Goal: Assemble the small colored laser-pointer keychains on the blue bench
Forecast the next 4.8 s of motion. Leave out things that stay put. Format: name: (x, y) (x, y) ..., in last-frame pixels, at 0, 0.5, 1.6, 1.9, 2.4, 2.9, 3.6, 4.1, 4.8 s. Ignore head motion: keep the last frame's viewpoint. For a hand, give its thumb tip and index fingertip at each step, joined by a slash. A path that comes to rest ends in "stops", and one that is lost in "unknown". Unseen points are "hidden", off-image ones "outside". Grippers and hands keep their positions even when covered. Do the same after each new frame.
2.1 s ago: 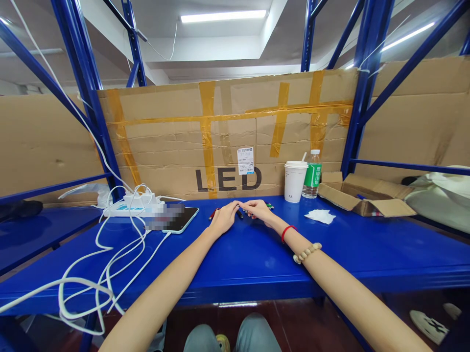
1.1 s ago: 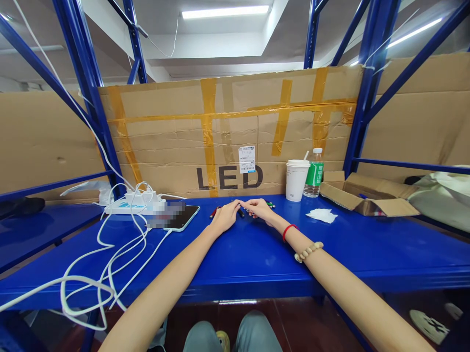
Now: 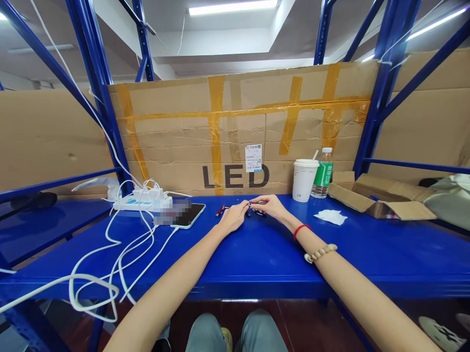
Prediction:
right hand: (250, 206)/(248, 203) (251, 210)/(252, 209) (248, 202)/(252, 209) (247, 203)/(252, 210) (247, 203)/(252, 211) (247, 203)/(250, 210) (246, 207)/(246, 205) (249, 209)/(248, 208) (249, 209)/(251, 212)

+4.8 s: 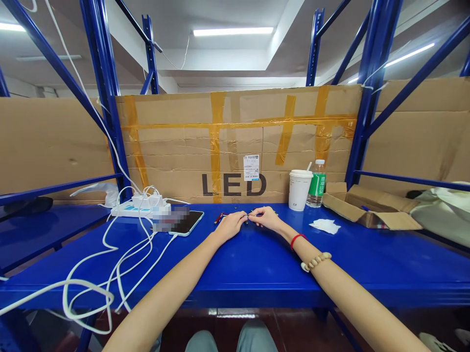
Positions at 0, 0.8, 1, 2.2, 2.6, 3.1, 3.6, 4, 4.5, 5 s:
left hand: (247, 217)/(248, 220) (245, 214)/(249, 214) (246, 215)/(250, 214) (244, 213)/(248, 214) (245, 215)/(249, 217) (247, 217)/(248, 219) (246, 217)/(248, 215) (245, 215)/(244, 214) (240, 212)/(240, 209) (249, 214)/(247, 212)

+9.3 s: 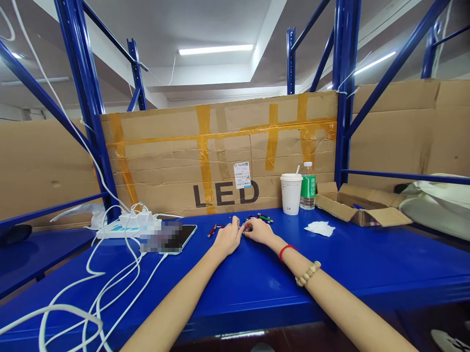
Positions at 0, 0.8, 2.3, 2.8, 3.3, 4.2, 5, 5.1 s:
pink-purple laser-pointer keychain: (246, 227) (246, 226) (245, 226) (244, 226) (244, 227) (247, 217) stops
left hand: (243, 226)/(240, 225) (245, 226)/(239, 225) (245, 228)/(239, 226) (241, 224)/(236, 224) (241, 226)/(235, 225) (239, 223)/(233, 223) (236, 219)/(230, 220) (236, 219)/(230, 220)
right hand: (246, 232)/(243, 230) (245, 230)/(243, 229) (243, 231)/(242, 231) (242, 232)/(241, 231) (242, 232)/(241, 232) (244, 216)/(241, 215) stops

